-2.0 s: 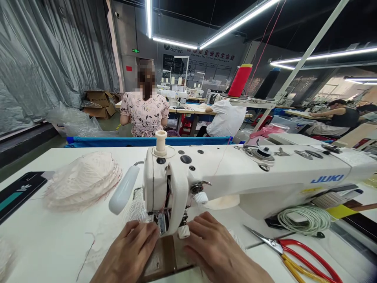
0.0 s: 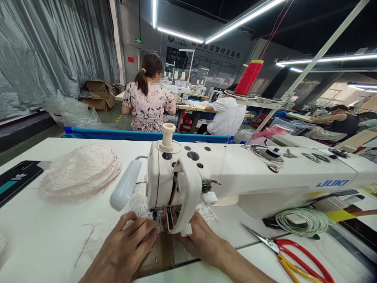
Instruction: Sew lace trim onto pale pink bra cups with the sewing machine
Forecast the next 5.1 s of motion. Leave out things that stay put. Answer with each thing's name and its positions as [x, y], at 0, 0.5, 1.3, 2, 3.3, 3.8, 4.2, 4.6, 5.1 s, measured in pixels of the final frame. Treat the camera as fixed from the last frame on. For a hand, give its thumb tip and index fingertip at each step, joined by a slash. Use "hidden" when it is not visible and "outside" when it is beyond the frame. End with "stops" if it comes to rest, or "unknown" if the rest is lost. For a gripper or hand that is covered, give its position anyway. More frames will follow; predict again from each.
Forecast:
left hand: [150, 233]/[160, 231] [152, 235]/[160, 231] [162, 250]/[161, 233] [162, 245]/[161, 232] [156, 239]/[160, 231] [161, 245]/[163, 231] [158, 245]/[162, 228] [157, 242]/[162, 230] [154, 242]/[159, 231]
right hand: [172, 224]/[173, 235] [175, 224]/[173, 234] [166, 236]/[165, 231] [169, 236]/[168, 233] [169, 234]/[168, 235] [163, 250]/[160, 244] [162, 252]/[159, 243] [167, 250]/[161, 240] [168, 235]/[168, 235]

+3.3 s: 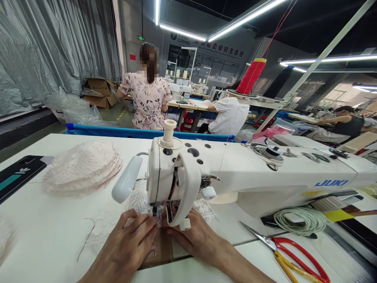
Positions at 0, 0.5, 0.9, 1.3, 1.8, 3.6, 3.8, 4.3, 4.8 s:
right hand: [168, 229]/[167, 229] [162, 244]/[159, 238] [161, 245]/[158, 237] [166, 244]/[160, 234] [167, 230]/[167, 230] [169, 225]/[167, 226] [170, 225]/[167, 227] [167, 227]/[164, 224] [167, 231]/[166, 231]

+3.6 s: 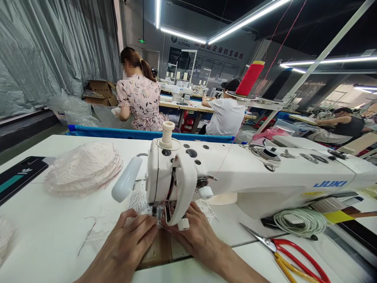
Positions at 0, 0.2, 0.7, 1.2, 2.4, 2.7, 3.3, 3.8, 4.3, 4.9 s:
pale pink bra cup with lace trim: [150, 209] [150, 210] [149, 209] [149, 209] [149, 209] [146, 206] [127, 248] outside [152, 271] [162, 231]
left hand: [153, 234]/[162, 226] [154, 233]/[163, 227] [158, 236]/[161, 229] [157, 236]/[159, 227] [154, 237]/[159, 229] [151, 223]/[154, 224] [125, 226]/[142, 217] outside [133, 258]/[143, 275] [148, 228]/[158, 225]
right hand: [169, 226]/[166, 227] [170, 226]/[166, 227] [166, 227]/[164, 225] [167, 231]/[165, 231] [163, 240]/[162, 238] [160, 239]/[161, 229] [187, 217]/[195, 226] outside [152, 272]/[160, 264] [169, 222]/[164, 217]

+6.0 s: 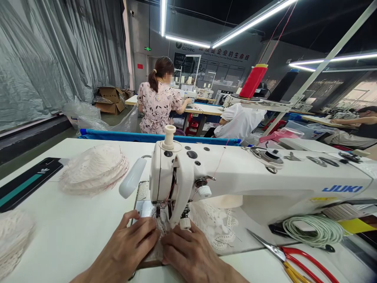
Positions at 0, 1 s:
left hand: [151, 236]/[161, 234] [153, 230]/[161, 221]
right hand: [168, 248]/[168, 258] [158, 282]/[162, 231]

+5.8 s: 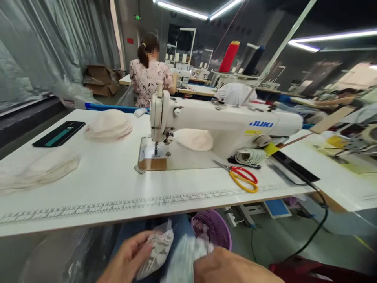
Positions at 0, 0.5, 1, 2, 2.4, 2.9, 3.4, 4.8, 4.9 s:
pale pink bra cup with lace trim: [165, 252] outside outside outside outside outside outside stops
left hand: [157, 243]/[162, 238] [138, 267]/[150, 256] [145, 272]/[157, 261] outside outside outside outside outside outside
right hand: outside [156, 255]/[159, 262] [153, 251]/[157, 261] outside/[150, 276] outside outside outside outside outside

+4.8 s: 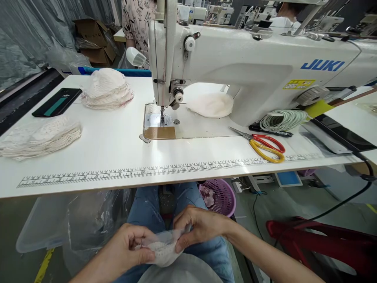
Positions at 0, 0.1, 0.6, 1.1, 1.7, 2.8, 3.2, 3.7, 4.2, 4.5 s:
left hand: [160, 256]/[158, 253] [160, 256]/[158, 255] [165, 244]/[156, 253] [159, 254]/[156, 252] [156, 246]/[153, 254] [163, 259]/[168, 245] [157, 247]/[161, 260] [163, 243]/[160, 265] [163, 248]/[161, 267] [160, 248]/[158, 265]
right hand: [177, 257]/[174, 251] [179, 256]/[175, 251] [172, 257]/[171, 247] [173, 252]/[172, 244] [176, 253]/[174, 246] [167, 256]/[173, 248] [177, 257]/[175, 251] [169, 257]/[172, 248] [169, 256]/[173, 248] [172, 262]/[172, 251]

